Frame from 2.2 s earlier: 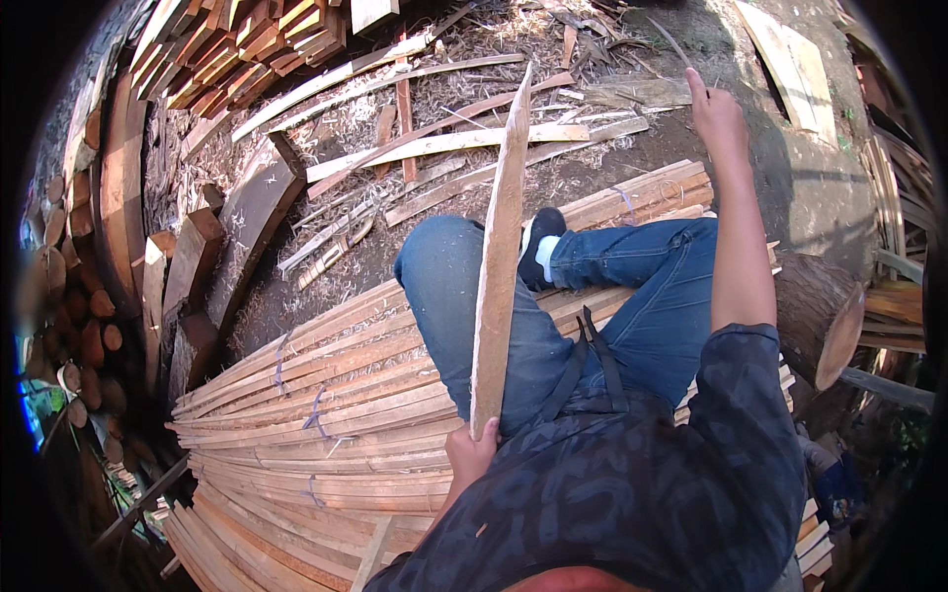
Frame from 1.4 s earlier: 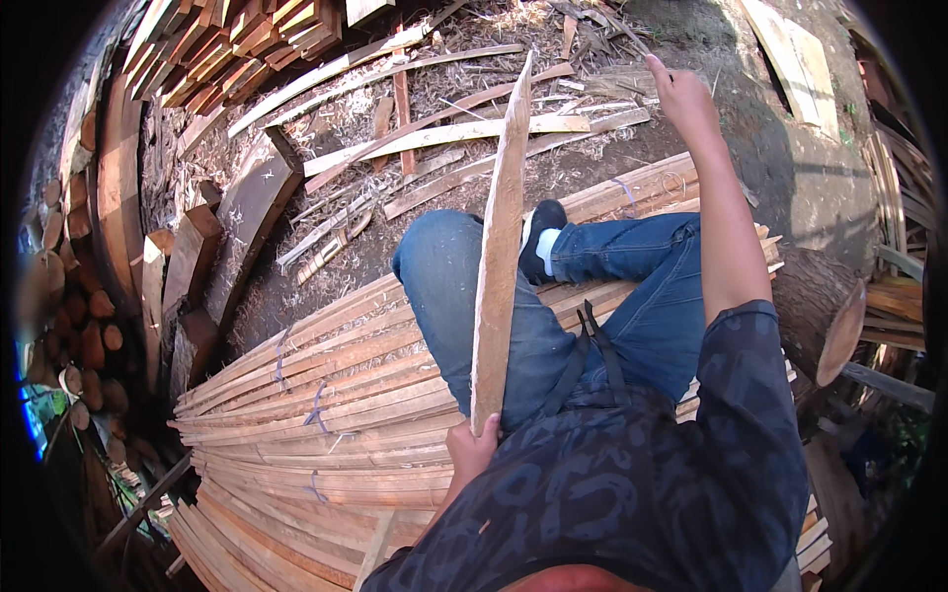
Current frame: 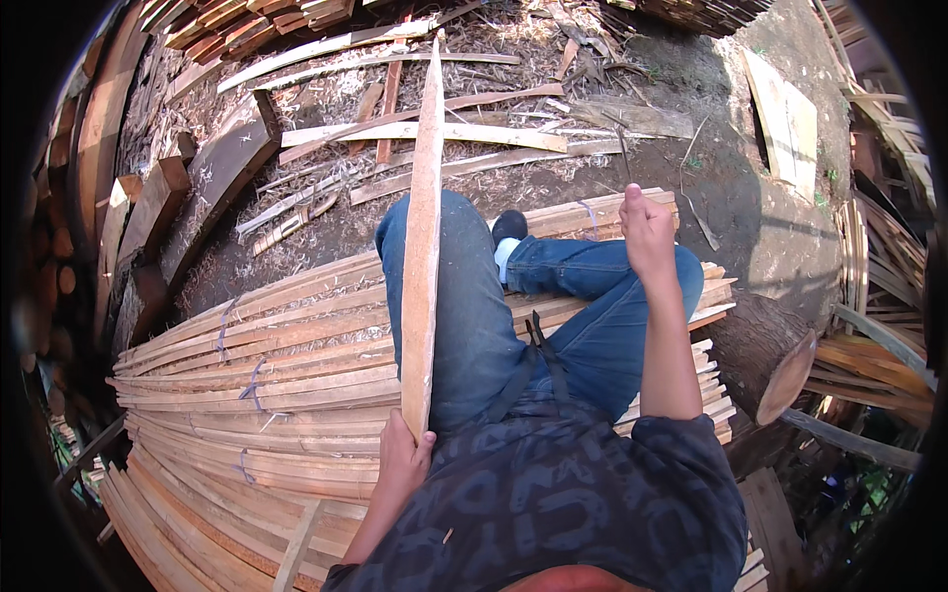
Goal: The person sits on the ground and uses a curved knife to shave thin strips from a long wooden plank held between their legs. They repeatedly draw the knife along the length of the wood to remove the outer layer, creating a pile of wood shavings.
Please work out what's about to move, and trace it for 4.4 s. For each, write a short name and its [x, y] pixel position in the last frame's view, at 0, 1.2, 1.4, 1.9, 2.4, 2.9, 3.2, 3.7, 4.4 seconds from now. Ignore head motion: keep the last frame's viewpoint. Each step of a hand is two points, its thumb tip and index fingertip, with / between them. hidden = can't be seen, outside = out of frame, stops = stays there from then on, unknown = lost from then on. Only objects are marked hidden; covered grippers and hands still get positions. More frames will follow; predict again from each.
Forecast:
pointed wooden plank: [422, 244] [524, 254] [533, 252] [534, 250] [527, 251] [523, 249] [525, 253] [524, 255] [511, 251]
curved knife: [625, 160] [550, 105] [532, 72] [544, 13] [559, 57] outside [586, 22] [573, 5] [570, 48]
left hand: [435, 430]/[410, 421] [450, 451]/[437, 428] [448, 450]/[439, 428] [450, 449]/[439, 430] [448, 449]/[437, 432] [446, 448]/[437, 431] [444, 449]/[438, 429] [444, 449]/[439, 426] [451, 448]/[424, 429]
right hand: [626, 186]/[626, 227] [559, 122]/[622, 137] [545, 85]/[619, 97] [567, 31]/[632, 38] [568, 68]/[624, 90] [601, 6]/[656, 41] [593, 37]/[643, 73] [581, 18]/[631, 51] [586, 57]/[639, 94]

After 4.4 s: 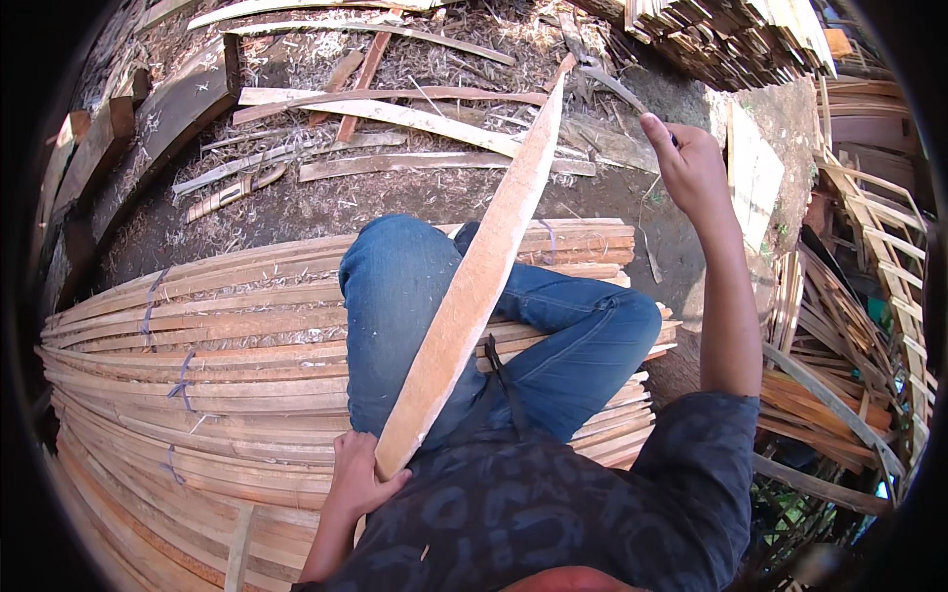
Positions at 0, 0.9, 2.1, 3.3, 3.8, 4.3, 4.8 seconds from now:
pointed wooden plank: [483, 275] [403, 260] [424, 270] [472, 274] [499, 280] [526, 288] [529, 292]
curved knife: [622, 93] [531, 92] [529, 105] [627, 97] [589, 125] [641, 79] [619, 134]
left hand: [409, 476]/[377, 454] [373, 452]/[370, 451] [379, 455]/[377, 452] [394, 459]/[381, 449] [414, 471]/[384, 446] stops
right hand: [642, 114]/[670, 161] [567, 122]/[573, 166] [543, 136]/[545, 178] [639, 131]/[658, 187] [616, 146]/[681, 190] [661, 96]/[743, 133] [640, 142]/[732, 167]

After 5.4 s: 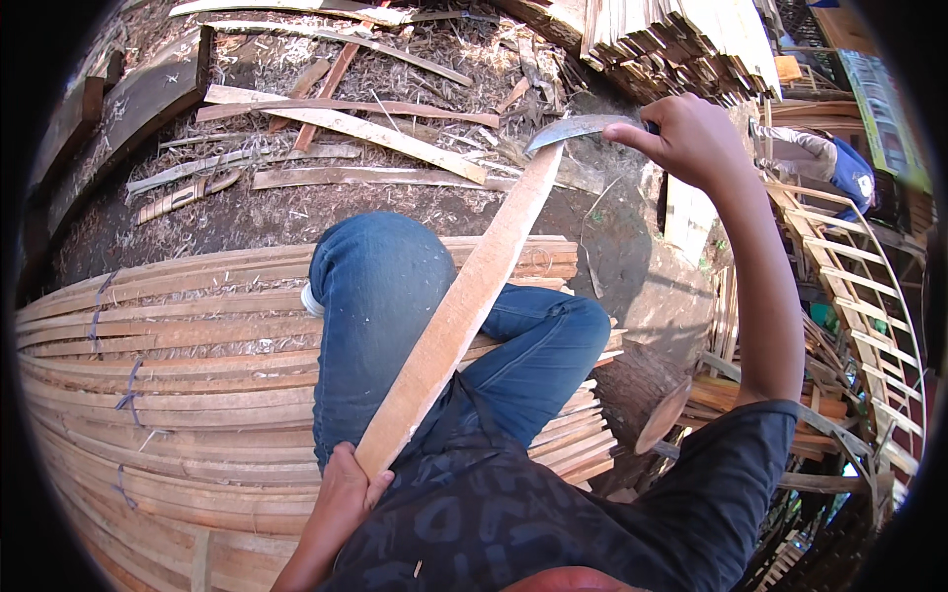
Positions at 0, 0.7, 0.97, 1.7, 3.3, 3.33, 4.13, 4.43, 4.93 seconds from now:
pointed wooden plank: [472, 296] [463, 292] [444, 288] [352, 270] [359, 276] [358, 278] [403, 296] [413, 298] [411, 278]
curved knife: [594, 124] [663, 110] [612, 142] [535, 99] [476, 134] [476, 134] [495, 186] [498, 185] [499, 159]
left hand: [389, 474]/[352, 450] [386, 471]/[353, 454] [385, 474]/[351, 455] [324, 463]/[328, 462] [335, 464]/[326, 443] [335, 465]/[326, 443] [344, 477]/[336, 466] [346, 476]/[339, 465] [353, 464]/[341, 458]
right hand: [601, 136]/[670, 148] [679, 129]/[708, 174] [608, 175]/[578, 210] [539, 130]/[513, 169] [508, 166]/[494, 196] [505, 167]/[492, 197] [502, 203]/[504, 236] [501, 193]/[512, 224] [508, 164]/[516, 187]

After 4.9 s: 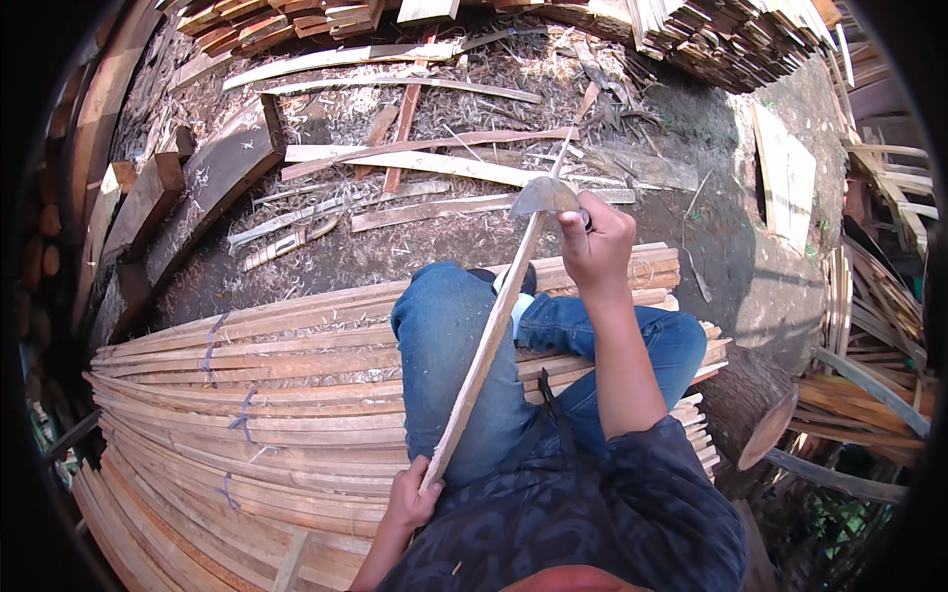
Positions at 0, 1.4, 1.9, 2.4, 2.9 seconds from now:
pointed wooden plank: [502, 311] [485, 302] [490, 310] [504, 294] [535, 309]
curved knife: [551, 197] [662, 135] [586, 245] [616, 216] [591, 202]
left hand: [443, 482]/[435, 476] [438, 475]/[438, 463] [458, 483]/[430, 472] [469, 494]/[429, 481] [482, 497]/[435, 481]
right hand: [555, 205]/[578, 219] [647, 141]/[635, 180] [586, 255]/[576, 292] [630, 229]/[672, 236] [612, 216]/[697, 205]

